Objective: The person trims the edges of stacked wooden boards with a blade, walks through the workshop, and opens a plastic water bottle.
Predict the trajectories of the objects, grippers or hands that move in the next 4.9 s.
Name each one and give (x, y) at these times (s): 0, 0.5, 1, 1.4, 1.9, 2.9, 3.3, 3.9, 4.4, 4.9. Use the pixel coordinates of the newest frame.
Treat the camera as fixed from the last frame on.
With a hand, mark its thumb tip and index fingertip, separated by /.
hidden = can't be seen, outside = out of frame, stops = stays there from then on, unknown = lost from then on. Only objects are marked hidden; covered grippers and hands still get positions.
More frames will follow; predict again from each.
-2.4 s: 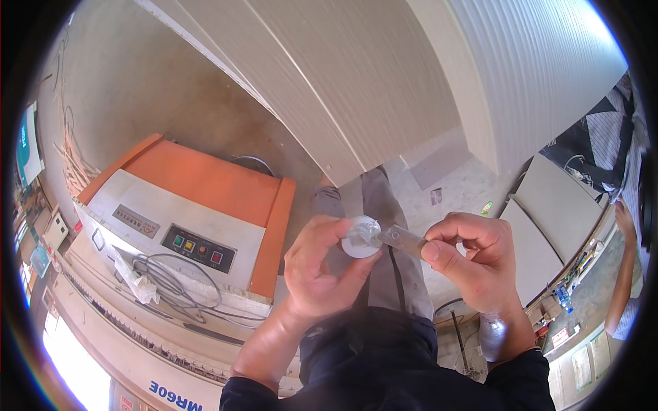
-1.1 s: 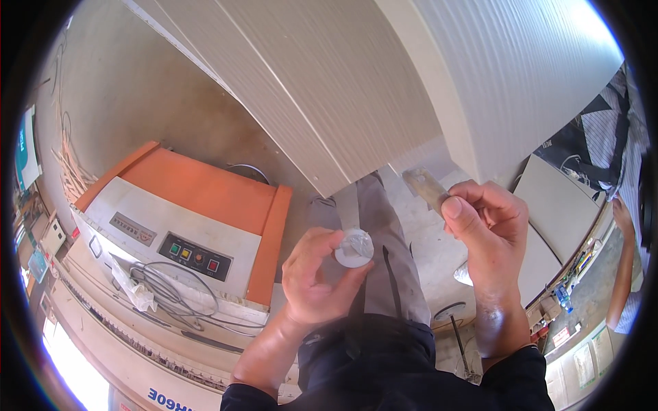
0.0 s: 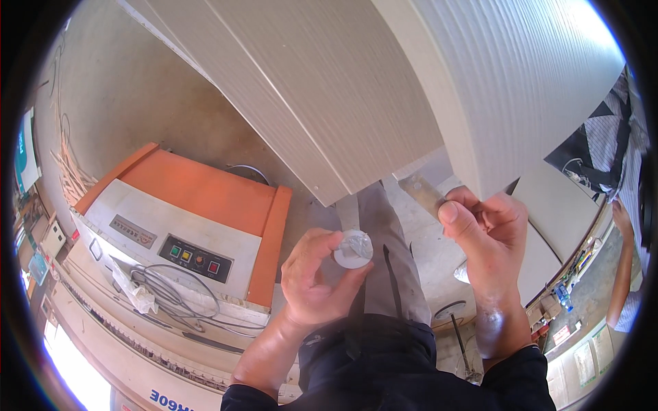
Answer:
small round white putty container: (353, 249) (353, 249) (347, 250) (343, 250) (340, 249) (340, 250) (324, 245) (326, 315) (347, 318) (336, 291)
flat metal blade: (424, 194) (429, 190) (422, 204) (393, 235) (380, 244) (371, 262) (353, 282) (459, 287) (487, 233) (438, 221)
left hand: (363, 263)/(342, 236) (361, 264)/(342, 235) (358, 264)/(336, 236) (355, 264)/(331, 238) (351, 265)/(330, 238) (350, 266)/(330, 239) (337, 259)/(317, 239) (340, 324)/(320, 311) (359, 325)/(340, 313) (346, 299)/(331, 287)
right hand: (448, 208)/(445, 210) (453, 203)/(449, 209) (444, 217)/(444, 224) (430, 232)/(440, 235) (411, 248)/(421, 243) (395, 259)/(404, 256) (387, 282)/(392, 280) (466, 298)/(462, 297) (469, 238)/(470, 228) (422, 184)/(431, 178)

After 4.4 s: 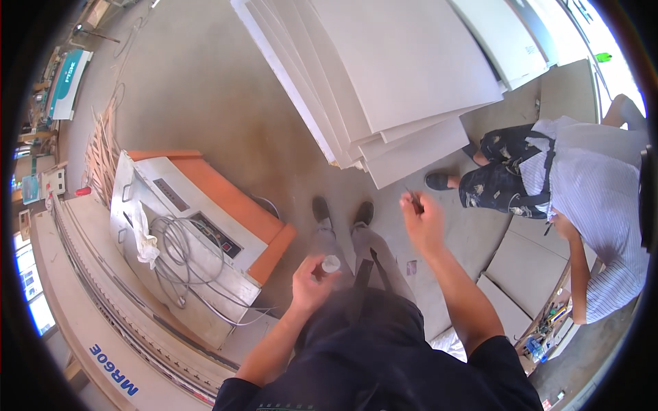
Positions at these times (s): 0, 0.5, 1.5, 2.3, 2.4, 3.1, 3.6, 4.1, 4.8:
small round white putty container: (330, 264) (324, 262) (316, 251) (314, 251) (315, 251) (314, 249) stops
flat metal blade: (415, 201) (388, 190) (390, 182) (391, 175) stops
left hand: (337, 272)/(327, 259) (330, 271)/(321, 261) (320, 261)/(312, 251) (319, 261)/(311, 251) (319, 261)/(311, 251) stops
right hand: (404, 201)/(406, 200) (382, 175)/(385, 170) (381, 169)/(384, 170) stops

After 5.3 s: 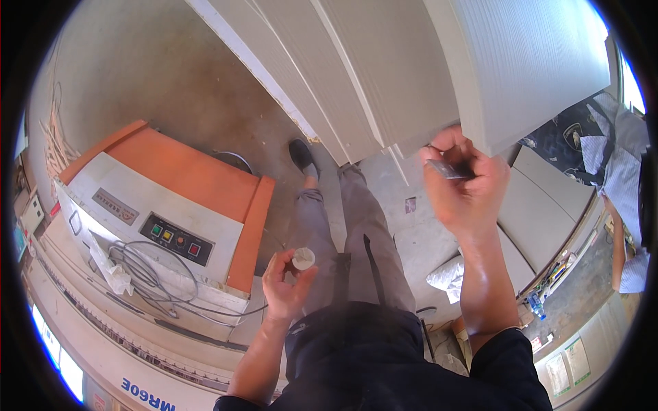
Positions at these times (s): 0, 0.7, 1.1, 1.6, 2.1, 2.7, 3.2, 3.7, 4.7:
small round white putty container: (303, 259) (305, 260) (306, 262) (299, 282) (232, 322) (222, 314) (222, 314) (222, 314) hidden
flat metal blade: (444, 170) (444, 209) (361, 260) (419, 232) (344, 228) (250, 286) (242, 280) (242, 286) hidden
left hand: (312, 269)/(298, 256) (313, 270)/(298, 257) (315, 271)/(299, 259) (313, 286)/(295, 273) (239, 319)/(227, 316) (272, 332)/(269, 329) (285, 337)/(290, 335) (294, 321)/(296, 311) (320, 298)/(317, 296)
right hand: (426, 154)/(440, 146) (431, 175)/(442, 150) (368, 224)/(370, 199) (389, 265)/(393, 264) (344, 271)/(342, 264) (241, 315)/(241, 309) (237, 312)/(241, 307) (363, 304)/(369, 298) (421, 281)/(418, 273)

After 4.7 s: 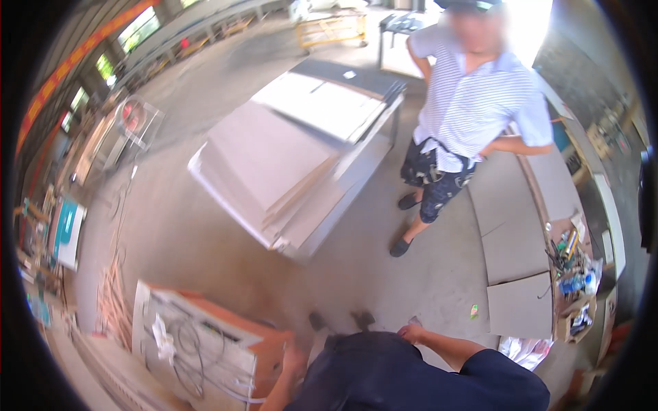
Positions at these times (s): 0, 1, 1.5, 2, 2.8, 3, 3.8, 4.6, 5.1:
right hand: (398, 341)/(396, 339) (408, 330)/(408, 330) (412, 330)/(416, 321) (410, 299)/(412, 291) (416, 329)/(413, 330) (419, 328)/(417, 328) (414, 328)/(411, 327) (403, 322)/(399, 323) (379, 328)/(380, 331)

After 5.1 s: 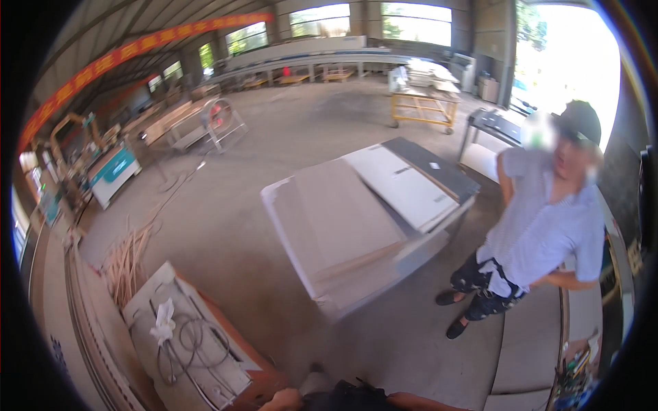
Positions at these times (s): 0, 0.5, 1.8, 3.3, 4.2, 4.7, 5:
left hand: (302, 407)/(296, 399) (294, 330)/(293, 338) (207, 176)/(220, 183) (220, 116)/(225, 118) (205, 111)/(207, 111) (177, 102)/(179, 101) (169, 94)/(170, 92)
right hand: (383, 402)/(382, 404) (308, 335)/(307, 329) (222, 202)/(222, 197) (261, 156)/(261, 158) (228, 137)/(229, 138) (223, 137)/(224, 138) (208, 136)/(209, 137)

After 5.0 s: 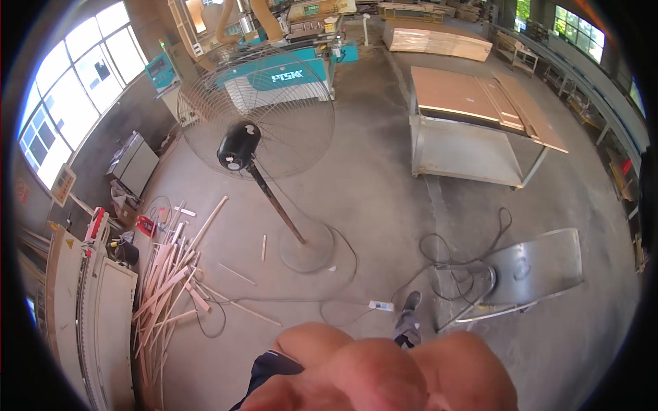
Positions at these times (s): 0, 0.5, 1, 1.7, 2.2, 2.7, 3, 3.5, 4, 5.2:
left hand: outside/(415, 396) (433, 31)/(441, 6) (375, 14)/(389, 1) (349, 24)/(355, 20) (341, 30)/(344, 28) (347, 35)/(348, 36) (350, 37)/(350, 35) (366, 32)/(365, 31) (366, 30)/(366, 31) (357, 31)/(357, 32)
right hand: (430, 355)/(431, 358) (456, 262)/(457, 267) (441, 215)/(443, 218) (393, 116)/(394, 120) (363, 46)/(362, 45) (353, 46)/(352, 46) (354, 46)/(354, 45) (369, 42)/(371, 41) (368, 39)/(372, 42) (356, 39)/(357, 41)

